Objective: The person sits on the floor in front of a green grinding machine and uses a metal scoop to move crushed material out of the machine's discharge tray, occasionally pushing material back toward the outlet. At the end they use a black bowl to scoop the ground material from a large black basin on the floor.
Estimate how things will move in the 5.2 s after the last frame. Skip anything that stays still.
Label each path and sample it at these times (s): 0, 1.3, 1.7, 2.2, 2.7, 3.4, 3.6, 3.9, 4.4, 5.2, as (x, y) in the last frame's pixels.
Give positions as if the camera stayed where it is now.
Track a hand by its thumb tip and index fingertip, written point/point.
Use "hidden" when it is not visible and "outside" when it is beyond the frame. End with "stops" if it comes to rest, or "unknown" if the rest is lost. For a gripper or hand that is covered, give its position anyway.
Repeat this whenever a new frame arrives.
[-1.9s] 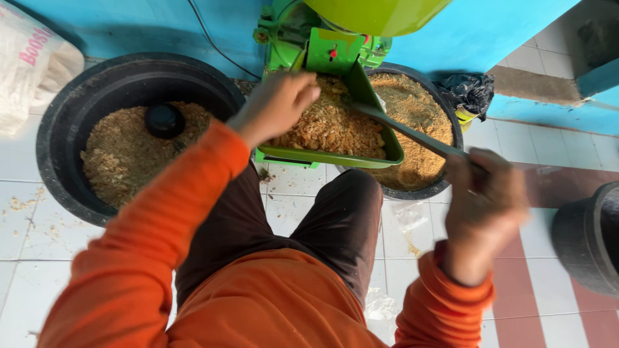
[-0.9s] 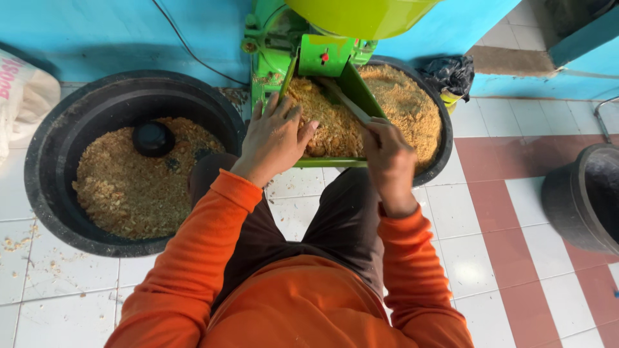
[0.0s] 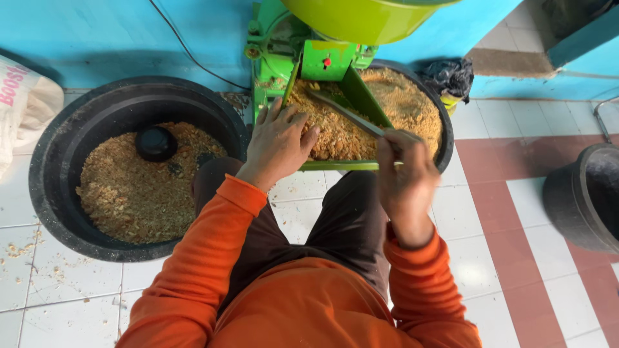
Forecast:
long flat metal scoop: (356, 118) (414, 130) (380, 120) (374, 114) (386, 114) (401, 131) (367, 117) (355, 116) (370, 115) (417, 152)
left hand: (314, 130)/(304, 116) (302, 132)/(302, 116) (300, 136)/(297, 131) (311, 90)/(316, 89) (285, 109)/(282, 112) (312, 87)/(308, 96) (293, 98)/(293, 105) (279, 116)/(281, 118) (280, 109)/(280, 115) (327, 72)/(322, 74)
right hand: (380, 136)/(387, 131) (467, 140)/(473, 137) (404, 140)/(409, 137) (394, 140)/(398, 134) (423, 122)/(429, 122) (444, 145)/(451, 144) (393, 132)/(398, 133) (371, 144)/(379, 139) (385, 135)/(391, 131) (455, 181)/(468, 177)

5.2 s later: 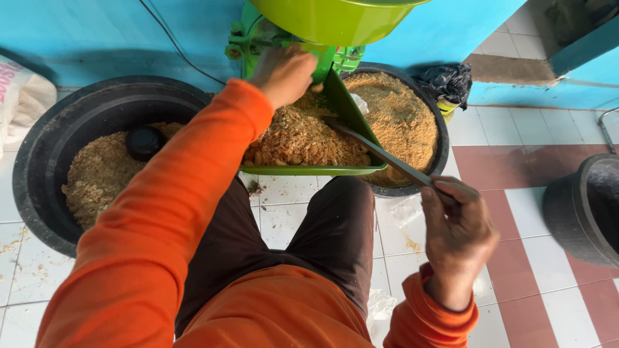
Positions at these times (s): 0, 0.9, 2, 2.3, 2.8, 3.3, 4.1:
long flat metal scoop: (389, 159) (368, 126) (327, 123) (329, 116) (349, 136) (324, 114) (376, 143)
left hand: (307, 75)/(301, 76) (292, 95)/(292, 97) (261, 139)/(266, 140) (269, 127)/(272, 129) (265, 119)/(267, 122) (253, 143)/(251, 147) (257, 136)/(254, 138)
right hand: (427, 190)/(439, 186) (415, 157)/(420, 154) (352, 145)/(357, 141) (342, 137)/(346, 131) (382, 164)/(387, 158) (335, 131)/(337, 128) (414, 173)/(421, 169)

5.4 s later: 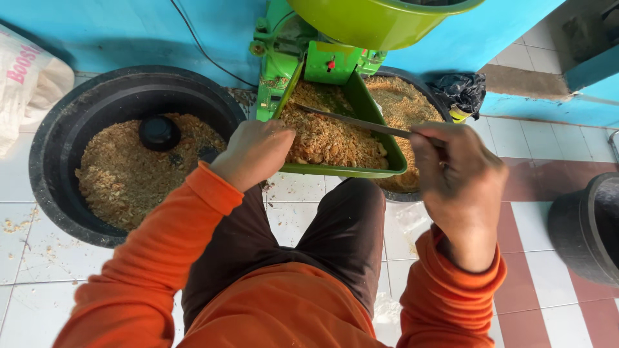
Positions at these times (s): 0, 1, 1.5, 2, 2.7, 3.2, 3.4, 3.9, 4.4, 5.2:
long flat metal scoop: (368, 126) (380, 121) (412, 149) (352, 114) (403, 136) (382, 132) (372, 124) (370, 120) (463, 163) (372, 124)
left hand: (279, 145)/(278, 148) (301, 113)/(304, 116) (331, 85)/(333, 81) (292, 111)/(287, 114) (310, 111)/(310, 110) (303, 101)/(304, 105) (298, 119)/(296, 118) (311, 130)/(300, 135) (318, 146)/(316, 130) (325, 120)/(318, 120)
right hand: (417, 138)/(425, 131) (419, 140)/(418, 134) (455, 166)/(461, 158) (367, 141)/(369, 136) (449, 163)/(458, 161) (409, 156)/(414, 150) (393, 152)/(398, 147) (403, 145)/(404, 139) (531, 183)/(541, 178) (398, 151)/(403, 149)

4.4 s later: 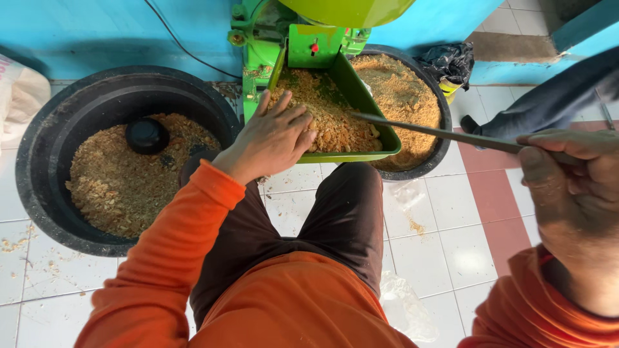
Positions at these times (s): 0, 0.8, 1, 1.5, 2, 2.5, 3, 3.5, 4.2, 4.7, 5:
long flat metal scoop: (455, 136) (361, 105) (357, 103) (350, 102) (351, 109) (364, 116) (365, 105) (349, 98) (377, 103) (319, 104) (318, 102)
left hand: (309, 133)/(305, 117) (313, 106)/(306, 106) (308, 78)/(303, 80) (286, 107)/(283, 108) (293, 116)/(282, 118) (296, 115)/(288, 115) (311, 131)/(306, 121) (302, 124)/(300, 122) (291, 123)/(282, 131) (289, 130)/(286, 119) (289, 132)/(287, 119)
right hand: (524, 149)/(533, 144) (389, 130)/(394, 127) (378, 130)/(383, 123) (371, 131)/(378, 125) (388, 134)/(394, 132) (398, 143)/(404, 139) (406, 125)/(404, 121) (370, 123)/(372, 119) (434, 104)/(443, 101) (334, 126)/(340, 119) (335, 126)/(338, 117)

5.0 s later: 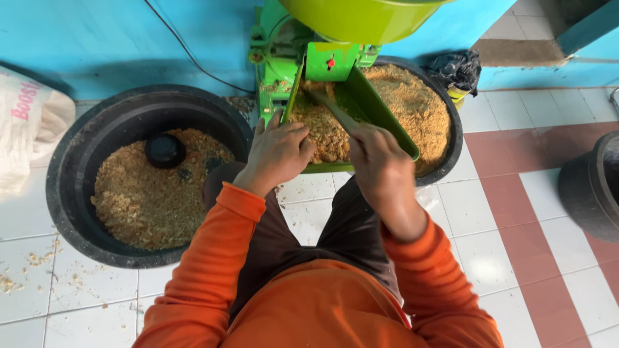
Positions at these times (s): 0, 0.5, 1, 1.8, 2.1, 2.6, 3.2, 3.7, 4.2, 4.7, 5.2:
long flat metal scoop: (339, 115) (356, 109) (359, 109) (430, 127) (454, 138) (410, 126) (363, 109) (367, 109) (422, 148) (370, 112) (370, 116)
left hand: (308, 144)/(305, 131) (309, 143)/(306, 131) (310, 144)/(306, 134) (335, 146)/(336, 129) (333, 122)/(331, 124) (305, 111)/(320, 95) (304, 118)/(316, 116) (317, 115)/(319, 118) (336, 80)/(335, 80) (308, 117)/(314, 114) (307, 132)/(306, 118)
right hand: (356, 138)/(360, 128) (372, 130)/(373, 122) (377, 132)/(377, 123) (494, 143)/(502, 139) (518, 142)/(526, 136) (439, 136)/(454, 135) (374, 128)/(380, 126) (378, 127)/(379, 120) (457, 174)/(468, 171) (380, 134)/(384, 129) (406, 140)/(409, 131)

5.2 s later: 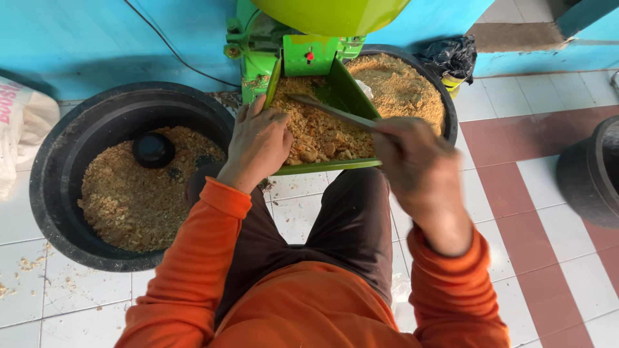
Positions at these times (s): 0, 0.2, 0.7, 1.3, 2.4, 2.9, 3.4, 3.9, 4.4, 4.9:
long flat metal scoop: (343, 115) (333, 103) (312, 114) (313, 110) (344, 106) (341, 102) (337, 105) (348, 116) (324, 110) (440, 121)
left hand: (286, 130)/(285, 116) (288, 133)/(281, 127) (291, 135)/(282, 134) (292, 134)/(288, 127) (297, 133)/(291, 122) (296, 131)/(291, 122) (296, 134)/(291, 125) (294, 130)/(290, 128) (294, 130)/(289, 128) (302, 130)/(293, 125)
right hand: (382, 139)/(384, 131) (353, 127)/(353, 121) (334, 131)/(338, 126) (326, 142)/(328, 136) (369, 129)/(370, 121) (370, 128)/(371, 119) (352, 124)/(354, 117) (383, 131)/(385, 124) (340, 132)/(343, 127) (519, 136)/(520, 134)

